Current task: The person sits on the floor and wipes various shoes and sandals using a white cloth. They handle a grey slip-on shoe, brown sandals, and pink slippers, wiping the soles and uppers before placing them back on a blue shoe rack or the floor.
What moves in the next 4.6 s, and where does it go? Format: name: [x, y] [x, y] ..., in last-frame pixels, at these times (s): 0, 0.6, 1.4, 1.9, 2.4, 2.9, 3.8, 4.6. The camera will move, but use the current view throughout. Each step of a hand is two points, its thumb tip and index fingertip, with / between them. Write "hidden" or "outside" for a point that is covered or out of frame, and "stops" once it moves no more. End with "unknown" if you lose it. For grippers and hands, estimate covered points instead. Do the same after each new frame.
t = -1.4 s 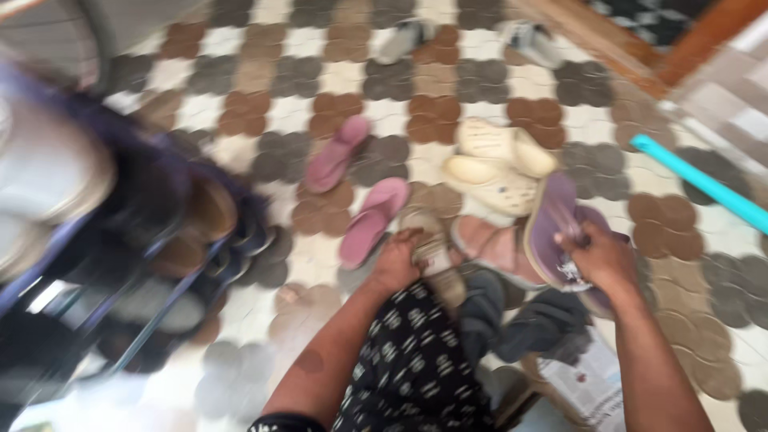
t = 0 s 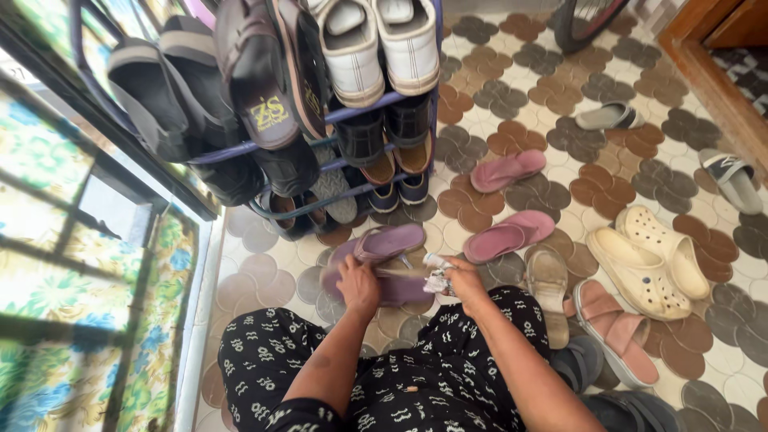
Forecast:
purple flip-flop: [390, 288] [420, 208] [406, 213] [403, 260] [412, 248] [412, 256] [427, 252] [419, 249]
crumpled white cloth: [437, 275] [440, 217] [418, 219] [418, 230] [452, 165] [438, 217] [423, 204] [431, 176]
left hand: [371, 271]/[373, 268] [423, 220]/[412, 190] [427, 236]/[418, 238] [444, 257]/[438, 252] [444, 243]/[432, 232] [417, 217]/[416, 222] [418, 215]/[421, 217] [415, 209]/[416, 215]
right hand: [444, 271]/[435, 258] [432, 234]/[441, 214] [427, 223]/[419, 205] [418, 230]/[407, 223] [434, 211]/[427, 206] [441, 206]/[444, 181] [437, 208]/[427, 198] [445, 184]/[430, 169]

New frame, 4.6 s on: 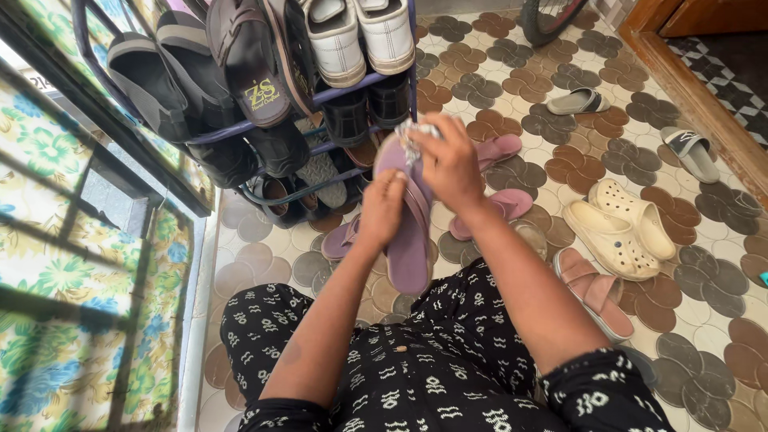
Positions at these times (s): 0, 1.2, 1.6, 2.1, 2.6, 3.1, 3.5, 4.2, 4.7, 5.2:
purple flip-flop: [406, 214] [392, 182] [385, 184] [381, 180] [375, 175] [393, 180] [404, 170] [382, 200] [397, 209] [406, 209]
crumpled white cloth: [414, 139] [414, 168] [415, 203] [423, 213] [447, 216] [447, 216] [455, 206] [428, 207] [398, 168] [420, 150]
left hand: [400, 175]/[401, 182] [381, 160]/[408, 168] [362, 163]/[394, 161] [372, 166]/[389, 156] [355, 149]/[378, 146] [392, 150]/[408, 148] [357, 160]/[347, 149] [352, 201]/[391, 194] [371, 200]/[407, 196] [390, 199]/[413, 197]
right hand: [427, 147]/[412, 133] [422, 182]/[416, 165] [421, 220]/[414, 203] [427, 229]/[423, 215] [444, 221]/[445, 211] [431, 227]/[443, 216] [439, 213]/[448, 203] [423, 215]/[432, 202] [411, 210]/[401, 180] [403, 185]/[418, 149]

